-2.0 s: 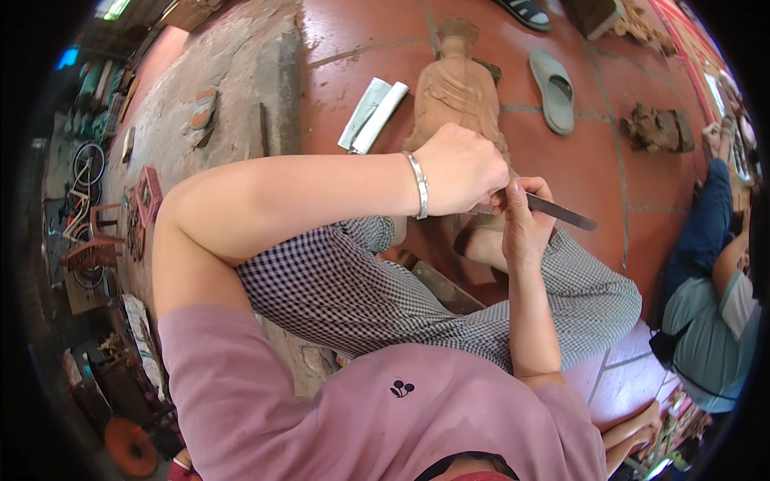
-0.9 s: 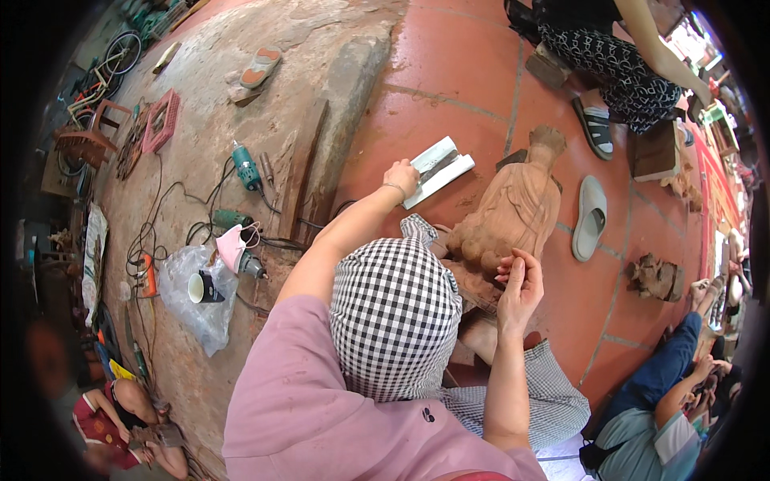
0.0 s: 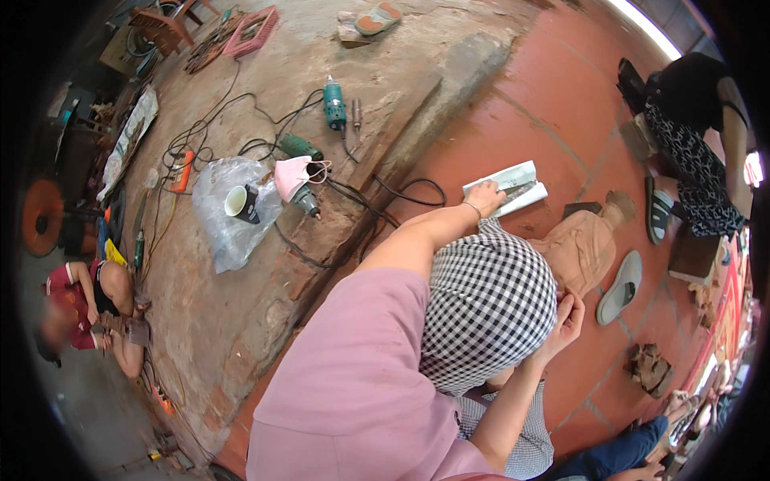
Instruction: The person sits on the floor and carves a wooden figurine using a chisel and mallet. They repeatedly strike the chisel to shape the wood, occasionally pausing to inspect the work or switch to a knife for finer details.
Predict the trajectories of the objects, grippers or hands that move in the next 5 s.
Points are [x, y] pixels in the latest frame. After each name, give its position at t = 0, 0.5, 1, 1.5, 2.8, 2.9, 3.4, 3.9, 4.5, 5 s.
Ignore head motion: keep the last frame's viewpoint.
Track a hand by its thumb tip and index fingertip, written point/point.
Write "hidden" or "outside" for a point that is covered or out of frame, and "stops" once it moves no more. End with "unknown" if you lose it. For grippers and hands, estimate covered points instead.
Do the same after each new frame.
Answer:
wide pointed steel carving knife: [510, 190] [499, 178] [605, 247] [571, 356] [582, 358] [578, 357] [580, 374] [595, 384] [564, 364] [563, 353]
carved wooden Buddha figurine: [577, 250] [577, 250] [577, 250] [577, 250] [577, 250] [577, 250] [577, 250] [577, 250] [572, 266] [568, 263]
left hand: [496, 201]/[498, 199] [490, 188]/[488, 183] [593, 243]/[594, 238] [579, 326]/[578, 320] [543, 351]/[544, 343] [538, 356]/[538, 347] [567, 383]/[546, 380] [600, 343]/[581, 347] [560, 291]/[567, 276] [543, 285]/[560, 271]
right hand: [569, 297]/[565, 288] [562, 294]/[559, 286] [574, 304]/[574, 293] [575, 341]/[570, 329] [568, 345]/[567, 349] [576, 349]/[574, 349] [592, 360]/[604, 357] [602, 376]/[600, 364] [554, 333]/[567, 331] [554, 323]/[555, 325]

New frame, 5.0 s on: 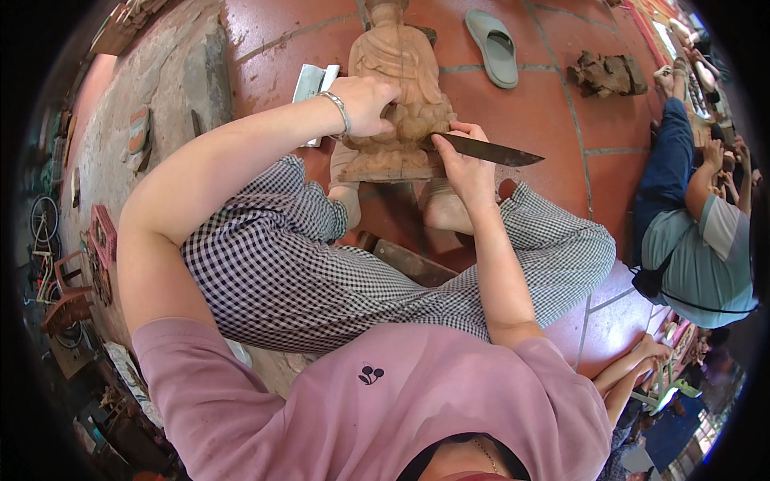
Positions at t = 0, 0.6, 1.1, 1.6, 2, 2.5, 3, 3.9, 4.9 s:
wide pointed steel carving knife: [484, 149] [476, 134] [499, 132] [497, 110] [496, 113] [485, 111] [487, 142] [472, 148] [488, 126]
right hand: [438, 139]/[446, 138] [438, 131]/[445, 125] [446, 127]/[449, 127] [449, 120]/[450, 123] [450, 118]/[450, 115] [442, 124]/[450, 124] [441, 133]/[448, 131] [418, 133]/[426, 127] [432, 129]/[441, 105]

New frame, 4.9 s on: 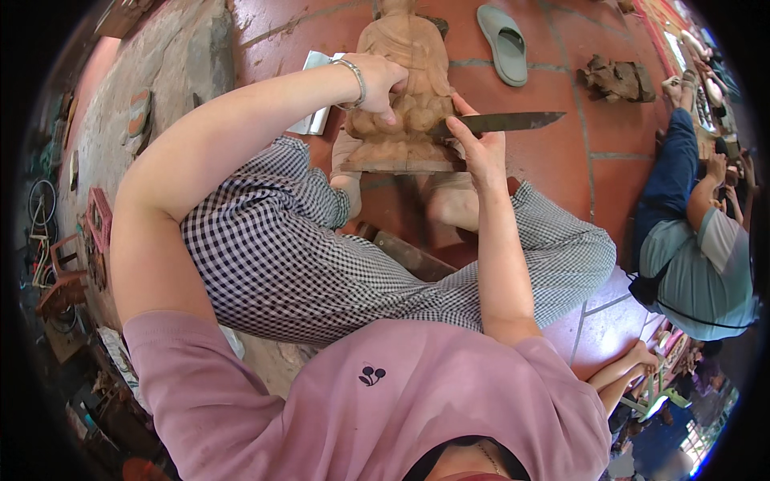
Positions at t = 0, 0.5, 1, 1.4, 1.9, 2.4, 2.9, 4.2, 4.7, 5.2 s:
wide pointed steel carving knife: [499, 123] [527, 148] [493, 156] [490, 144] [490, 154] [491, 137] [499, 135] [492, 127] [493, 132] [486, 131]
left hand: [388, 122]/[390, 88] [386, 124]/[384, 88] [405, 135]/[398, 91] [398, 133]/[392, 87] stops
right hand: [443, 122]/[452, 99] [479, 125]/[476, 126] [445, 141]/[450, 135] [448, 138]/[452, 136] [445, 136]/[448, 138] [451, 126]/[445, 121] [454, 123]/[451, 124] [453, 122]/[449, 112] [453, 121]/[451, 107] [444, 121]/[443, 114]

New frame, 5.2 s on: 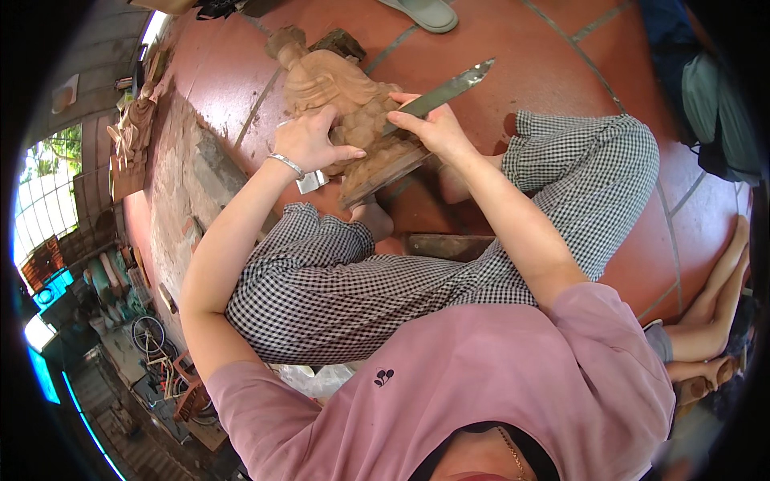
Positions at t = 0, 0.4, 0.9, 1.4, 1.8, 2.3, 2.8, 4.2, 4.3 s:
wide pointed steel carving knife: [439, 95] [433, 88] [462, 107] [430, 114] [422, 110] [433, 92] [441, 97] [463, 109] [463, 113]
left hand: [359, 155]/[331, 123] [359, 157]/[330, 126] [358, 156]/[329, 124] [358, 156]/[329, 126] [359, 155]/[330, 126] [360, 156]/[330, 127] [359, 157]/[329, 125] [408, 176]/[403, 118] [409, 180]/[405, 119]
right hand: [393, 116]/[394, 107] [392, 116]/[396, 102] [402, 118]/[409, 123] [388, 129]/[393, 118] [387, 127]/[390, 116] [388, 118]/[398, 111] [401, 111]/[401, 100] [415, 113]/[416, 105] [416, 114]/[417, 107]

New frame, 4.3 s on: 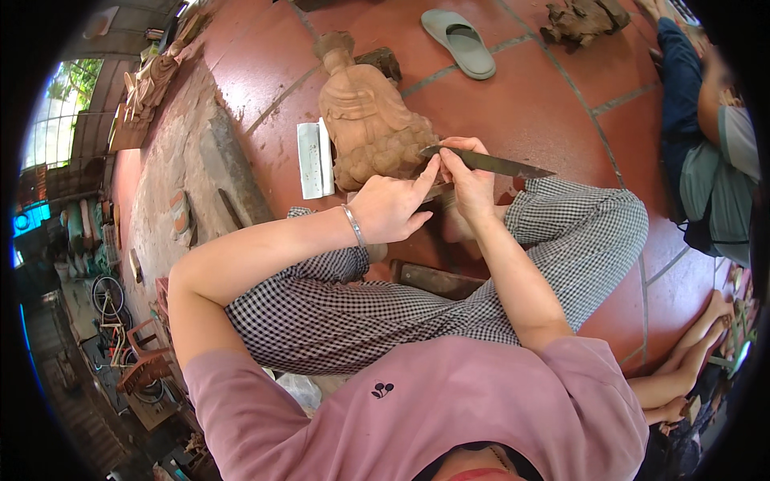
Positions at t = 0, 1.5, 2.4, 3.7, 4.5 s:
wide pointed steel carving knife: [487, 162] [482, 171] [472, 173] [462, 159] [465, 138]
left hand: [423, 213]/[435, 155] [424, 208]/[433, 151] [425, 211]/[433, 152] [418, 214]/[425, 204] [419, 213]/[425, 205]
right hand: [444, 152]/[447, 146] [445, 154]/[445, 154] [444, 167]/[442, 164] [422, 160]/[428, 157] [429, 148]/[435, 150]

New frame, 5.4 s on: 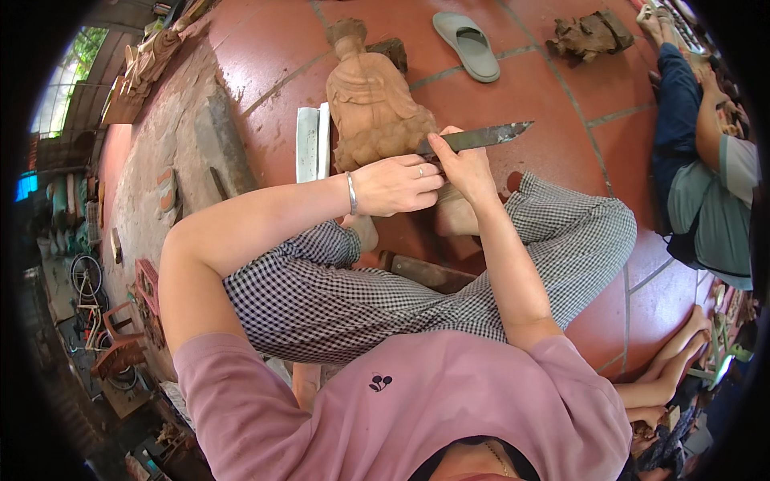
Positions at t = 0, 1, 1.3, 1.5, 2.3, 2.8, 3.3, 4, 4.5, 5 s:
wide pointed steel carving knife: [474, 138] [482, 139] [473, 141] [462, 142] [462, 129] [475, 147] [476, 154] [489, 144] [480, 133] [479, 134]
carved wooden Buddha figurine: [375, 105] [375, 105] [365, 114] [362, 117] stops
left hand: [412, 202]/[422, 195] [422, 162]/[422, 157] [413, 147]/[420, 140] [408, 150]/[406, 145] [409, 148]/[406, 145] [414, 148]/[413, 143] [420, 149]/[421, 145] [410, 124]/[413, 123] [428, 143]/[423, 137] [424, 139]/[422, 134]
right hand: [430, 140]/[440, 146] [439, 139]/[440, 147] [427, 142]/[428, 146] [412, 147]/[420, 147] [416, 144]/[421, 142] [421, 146]/[425, 147] [425, 150]/[430, 150] [436, 143]/[443, 148] [436, 139]/[439, 134] [435, 138]/[438, 136]

